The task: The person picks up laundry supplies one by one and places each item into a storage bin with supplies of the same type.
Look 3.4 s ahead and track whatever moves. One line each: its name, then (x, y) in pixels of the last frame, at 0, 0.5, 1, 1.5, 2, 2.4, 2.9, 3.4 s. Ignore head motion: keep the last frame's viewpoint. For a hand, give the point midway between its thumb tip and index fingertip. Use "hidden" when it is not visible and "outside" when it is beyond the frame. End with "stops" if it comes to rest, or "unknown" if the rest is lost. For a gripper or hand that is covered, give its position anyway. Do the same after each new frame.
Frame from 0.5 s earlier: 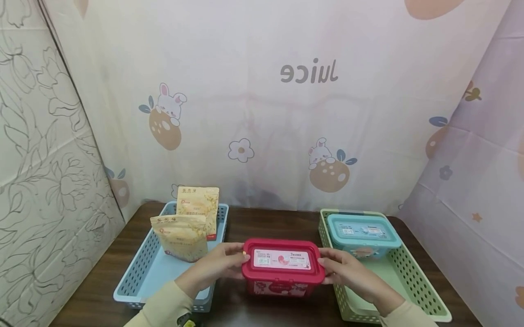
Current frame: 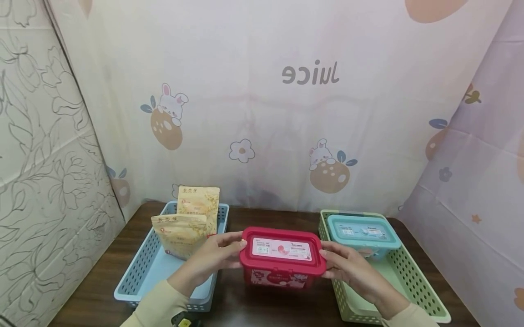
red laundry pod box: (282, 257) (287, 248) (296, 248) (315, 246) (341, 249) (359, 252) (380, 260) (390, 262)
left hand: (254, 239) (255, 233) (264, 232) (282, 229) (307, 234) (325, 237) (345, 245) (356, 248)
right hand: (329, 247) (335, 240) (344, 239) (365, 238) (392, 242) (408, 247) (434, 255) (442, 256)

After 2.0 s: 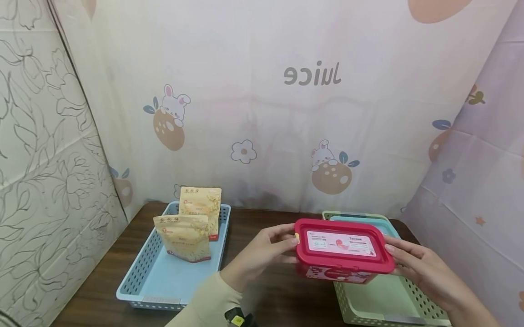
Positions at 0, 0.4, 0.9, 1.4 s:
red laundry pod box: (342, 251) (361, 254) (382, 262) (392, 264)
left hand: (308, 235) (326, 239) (346, 246) (358, 250)
right hand: (394, 244) (410, 249) (437, 257) (445, 258)

